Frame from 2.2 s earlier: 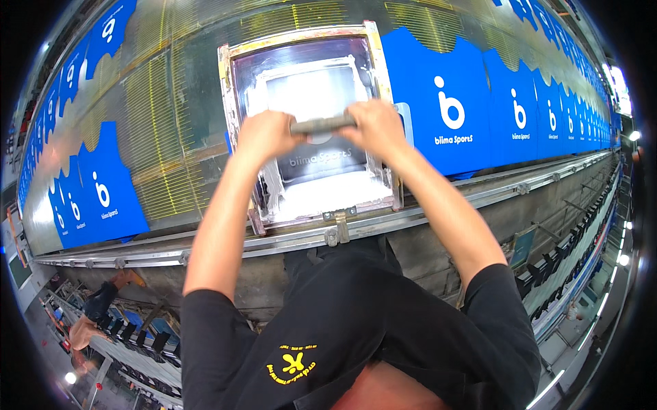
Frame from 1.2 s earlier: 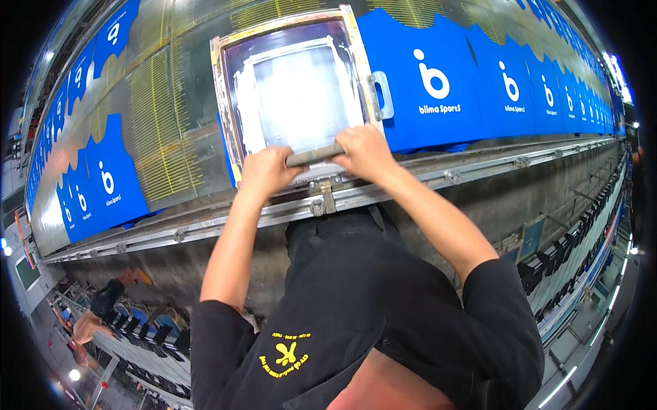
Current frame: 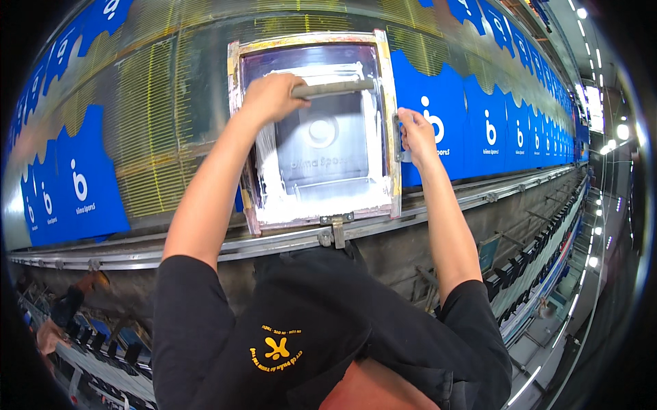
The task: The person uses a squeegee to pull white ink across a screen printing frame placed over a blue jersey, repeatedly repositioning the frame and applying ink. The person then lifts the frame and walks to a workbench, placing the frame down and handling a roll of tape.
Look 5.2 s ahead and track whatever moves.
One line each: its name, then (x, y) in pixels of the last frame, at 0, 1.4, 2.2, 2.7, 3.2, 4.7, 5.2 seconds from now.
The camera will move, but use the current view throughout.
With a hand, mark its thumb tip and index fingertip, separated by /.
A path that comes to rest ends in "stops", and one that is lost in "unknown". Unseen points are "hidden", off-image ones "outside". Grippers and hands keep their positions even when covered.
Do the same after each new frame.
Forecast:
squeegee with white ink: (318, 90) (104, 231) (84, 133) (88, 156) (106, 246) (89, 152) (97, 215)
screen printing frame: (318, 131) (93, 178) (91, 184) stops
left hand: (305, 108)/(302, 95) (97, 243)/(93, 227) (78, 144)/(78, 138) (84, 166)/(81, 161) (101, 258)/(96, 243) (85, 166)/(82, 160) (93, 231)/(91, 219)
right hand: (400, 110)/(396, 113) (126, 155)/(134, 146) (117, 151)/(132, 143) (92, 162)/(97, 152) (122, 253)/(113, 246) (92, 160)/(99, 151) (101, 226)/(113, 212)

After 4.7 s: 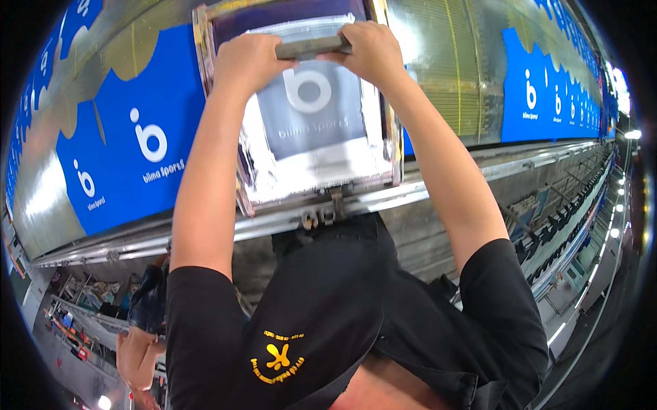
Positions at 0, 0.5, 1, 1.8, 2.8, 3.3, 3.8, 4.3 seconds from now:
squeegee with white ink: (312, 47) (311, 144) (311, 27) (320, 176) (132, 104) (127, 81) (174, 200) (163, 171)
screen printing frame: (306, 105) (306, 105) (306, 105) (303, 96) (170, 133) (152, 141) stops
left hand: (294, 67)/(276, 60) (305, 169)/(284, 154) (293, 47)/(282, 30) (285, 193)/(293, 174) (119, 126)/(117, 114) (124, 96)/(117, 92) (161, 210)/(159, 197) (156, 187)/(147, 178)
right hand: (323, 59)/(349, 49) (322, 160)/(344, 139) (407, 65)/(409, 71) (414, 44)/(411, 44) (222, 101)/(239, 97) (138, 86)/(145, 62) (195, 201)/(191, 197) (178, 171)/(184, 165)

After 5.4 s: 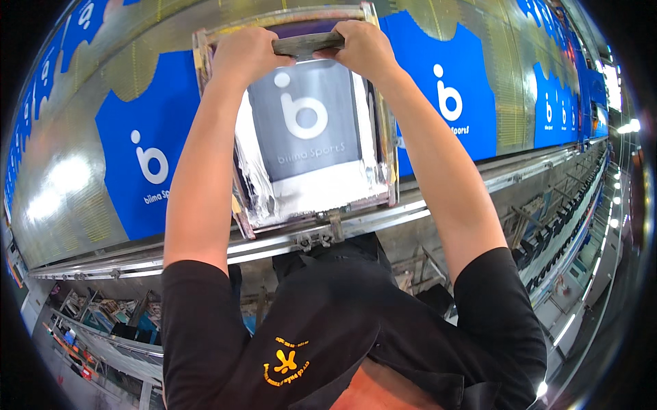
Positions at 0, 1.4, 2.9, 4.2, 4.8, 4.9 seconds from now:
squeegee with white ink: (307, 44) (307, 44) (160, 111) (189, 214) (181, 168) (190, 206)
screen printing frame: (304, 121) (310, 118) (189, 151) (179, 150) stops
left hand: (291, 67)/(272, 57) (291, 65)/(279, 51) (146, 133)/(145, 121) (180, 226)/(166, 218) (169, 177)/(158, 173) (177, 212)/(167, 208)
right hand: (319, 57)/(340, 46) (402, 87)/(402, 91) (256, 119)/(269, 115) (214, 214)/(213, 208) (202, 165)/(206, 157) (210, 205)/(212, 198)

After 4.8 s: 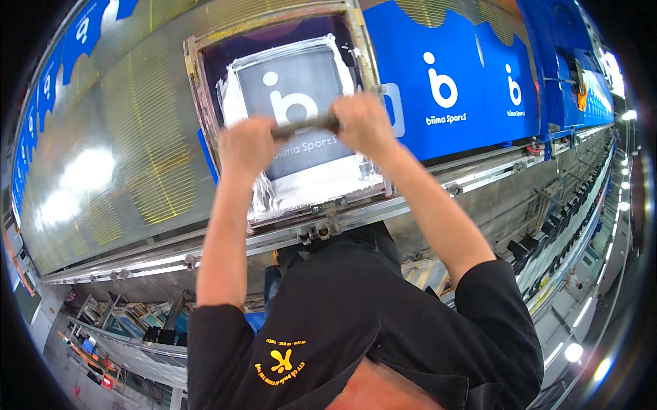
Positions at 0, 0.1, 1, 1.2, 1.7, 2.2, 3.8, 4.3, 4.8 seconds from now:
squeegee with white ink: (304, 126) (312, 167) (302, 174) (312, 186) (287, 49) (317, 179) (318, 153) (326, 202) (239, 151)
screen printing frame: (289, 113) (289, 113) (289, 113) (289, 113) (289, 113) (289, 113) (295, 102) (296, 103) (311, 76)
left hand: (286, 136)/(269, 132) (291, 176)/(279, 171) (286, 189)/(274, 181) (297, 196)/(288, 189) (273, 72)/(254, 64) (299, 184)/(288, 178) (287, 162)/(294, 142) (304, 230)/(312, 206) (217, 168)/(242, 154)
right hand: (328, 124)/(338, 115) (334, 166)/(342, 157) (508, 177)/(508, 191) (426, 191)/(434, 171) (307, 57)/(319, 42) (340, 170)/(344, 165) (390, 79)/(386, 79) (385, 73)/(381, 72) (446, 51)/(431, 46)

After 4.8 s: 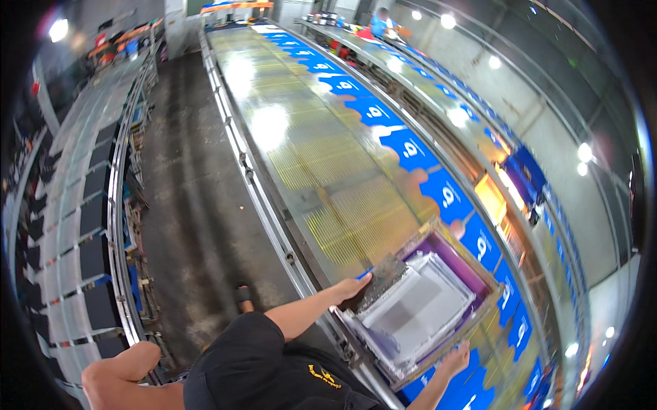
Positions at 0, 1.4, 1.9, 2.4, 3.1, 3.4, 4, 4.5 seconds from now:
squeegee with white ink: (376, 284) (151, 100) (172, 63) (172, 52) (181, 39) (173, 39) (169, 37) (164, 31)
screen printing frame: (419, 305) (179, 79) (199, 56) (194, 44) (200, 32) (189, 27) (185, 25) (181, 21)
left hand: (372, 273)/(364, 286) (142, 98)/(152, 105) (164, 61)/(172, 66) (167, 50)/(173, 54) (175, 39)/(181, 41) (169, 37)/(172, 41) (167, 35)/(170, 37) (165, 30)/(165, 33)
right hand: (468, 342)/(462, 340) (221, 70)/(216, 80) (225, 52)/(221, 58) (221, 40)/(217, 45) (214, 29)/(212, 33) (200, 22)/(202, 25) (192, 21)/(195, 23) (191, 20)/(191, 23)

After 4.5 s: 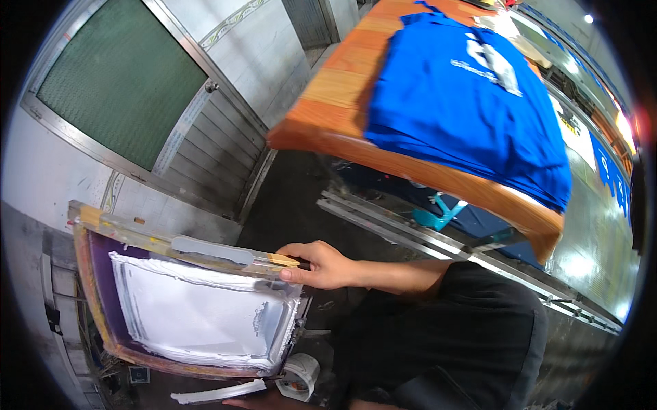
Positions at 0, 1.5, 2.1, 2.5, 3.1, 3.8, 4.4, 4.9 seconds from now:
squeegee with white ink: (219, 394) (245, 72) (314, 27) (326, 16) outside outside (383, 8) (394, 11)
screen printing frame: (190, 302) (293, 62) (336, 44) (356, 22) (372, 0) (393, 5) (401, 13) (401, 21)
left hand: (218, 397)/(217, 376) (235, 69)/(249, 73) (307, 21)/(314, 31) (321, 11)/(328, 19) outside outside (381, 2)/(383, 11) (392, 4)/(391, 13)
right hand: (282, 277)/(279, 262) (326, 69)/(322, 88) (352, 60)/(341, 68) (375, 29)/(366, 38) (389, 8)/(384, 15) (404, 16)/(400, 22) (401, 17)/(401, 24) (377, 20)/(374, 26)

